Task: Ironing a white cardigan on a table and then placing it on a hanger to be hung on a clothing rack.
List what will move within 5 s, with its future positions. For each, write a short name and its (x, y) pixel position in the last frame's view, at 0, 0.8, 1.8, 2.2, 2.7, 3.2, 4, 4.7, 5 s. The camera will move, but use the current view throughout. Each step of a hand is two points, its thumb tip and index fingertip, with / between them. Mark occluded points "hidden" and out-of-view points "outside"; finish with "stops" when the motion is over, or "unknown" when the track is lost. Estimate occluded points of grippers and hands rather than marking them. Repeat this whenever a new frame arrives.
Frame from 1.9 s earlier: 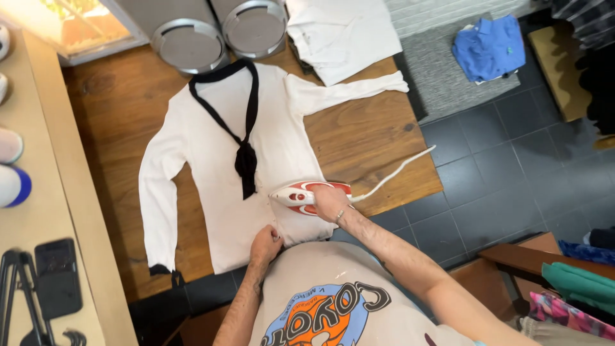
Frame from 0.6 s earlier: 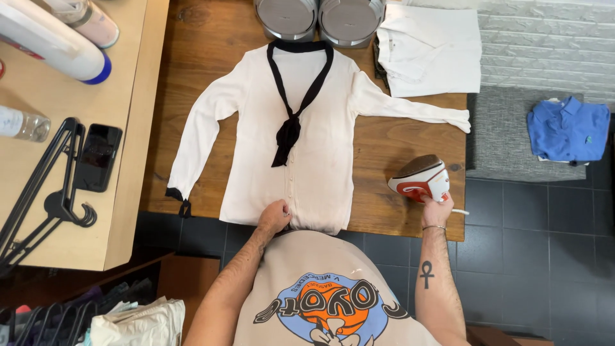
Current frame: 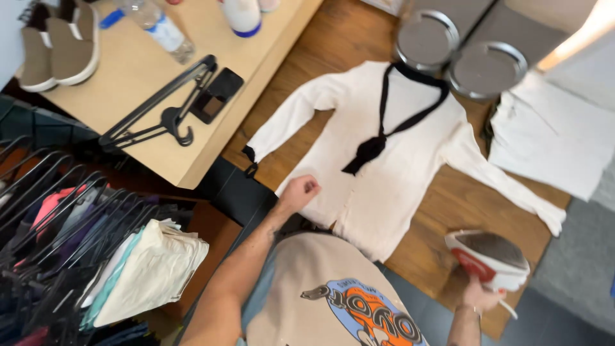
white cardigan with black tie: (380, 154) (380, 154) (380, 154) (380, 154) (380, 154) (380, 154) (364, 158) (369, 168) (364, 203)
black plastic hanger: (165, 108) (164, 109) (241, 127) (377, 188) (390, 193) (422, 219) (349, 286) (341, 288) (354, 333)
left hand: (317, 186)/(316, 187) (179, 126)/(170, 118) (241, 156)/(242, 133) (360, 206)/(371, 199) (385, 206)/(397, 204) (419, 215)/(424, 228) (387, 80)/(381, 66) (384, 120)/(383, 123) (331, 217)/(337, 215)
right hand: (470, 265)/(498, 270) (409, 268)/(417, 277) (423, 248)/(440, 246) (433, 279)/(438, 274) (401, 235)/(422, 213) (404, 261)/(417, 243) (328, 312)/(335, 310) (310, 308)/(325, 310) outside/(327, 343)

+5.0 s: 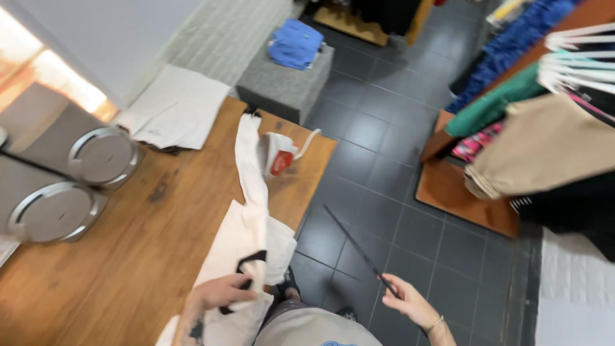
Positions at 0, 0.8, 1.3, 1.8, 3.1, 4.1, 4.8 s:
white cardigan with black tie: (245, 259) (485, 328) (591, 301) (554, 282) (499, 298) (521, 298) (545, 308)
black plastic hanger: (363, 255) (548, 343) (497, 335) (459, 284) (451, 287) (476, 274) (520, 292)
left hand: (255, 299)/(256, 289) (458, 261)/(469, 257) (493, 234)/(516, 221) (485, 313)/(511, 304) (410, 258)/(424, 252) (447, 248)/(466, 245) (436, 238)/(442, 211)
right hand: (383, 300)/(377, 279) outside outside/(471, 345) (445, 288)/(438, 284) (430, 283)/(434, 267) (511, 269)/(496, 268) (563, 279)/(564, 273)

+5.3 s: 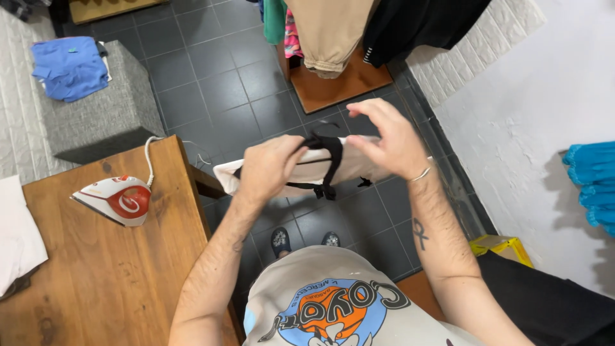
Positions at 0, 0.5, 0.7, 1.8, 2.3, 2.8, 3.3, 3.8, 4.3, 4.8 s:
white cardigan with black tie: (322, 167) (322, 162) (321, 164) (279, 181) (328, 193) (346, 187) (325, 170) (340, 168) (341, 166) (349, 173)
black plastic hanger: (303, 154) (273, 154) (266, 150) (311, 166) (345, 173) (367, 162) (359, 151) (359, 149) (359, 146) (369, 156)
left hand: (306, 149)/(305, 141) (278, 130)/(283, 126) (256, 115)/(270, 126) (323, 152)/(317, 154) (275, 179)/(279, 183) (274, 190)/(281, 184) (255, 159)/(262, 154) (275, 153)/(276, 141) (284, 143)/(289, 140) (287, 177)/(286, 163)
right hand: (349, 137)/(352, 110) (395, 132)/(390, 137) (385, 140)/(378, 144) (317, 151)/(312, 139) (345, 149)/(340, 153) (365, 143)/(361, 131) (366, 128)/(371, 119) (362, 121)/(370, 114) (351, 128)/(360, 121) (386, 121)/(385, 116)

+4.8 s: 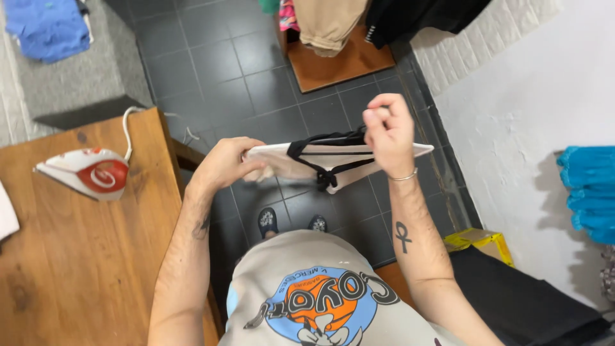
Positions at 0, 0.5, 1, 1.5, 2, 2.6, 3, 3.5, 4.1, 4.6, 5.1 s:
white cardigan with black tie: (329, 163) (344, 173) (311, 152) (210, 64) outside outside outside outside outside outside outside
black plastic hanger: (351, 147) (362, 165) (313, 138) (234, 55) outside outside outside outside outside outside outside
left hand: (265, 163)/(265, 148) (271, 202)/(270, 196) (292, 154)/(294, 140) (241, 48)/(249, 50) outside outside outside outside outside outside outside
right hand: (370, 111)/(371, 105) (384, 148)/(377, 144) (315, 122)/(309, 122) (248, 38)/(245, 41) outside outside outside outside outside outside outside

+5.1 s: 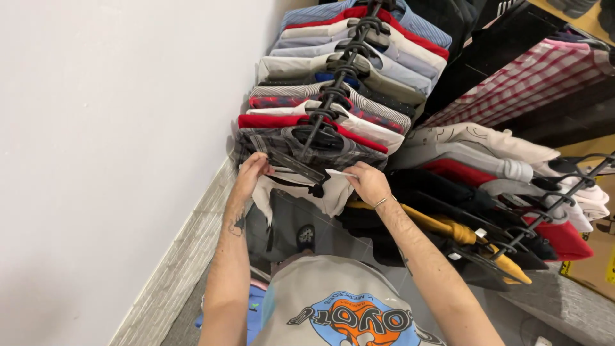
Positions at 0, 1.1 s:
white cardigan with black tie: (303, 190) (313, 165)
black plastic hanger: (283, 173) (315, 145)
left hand: (264, 156)/(268, 162) (315, 129)/(320, 128)
right hand: (346, 177)/(344, 172) (367, 176)/(368, 173)

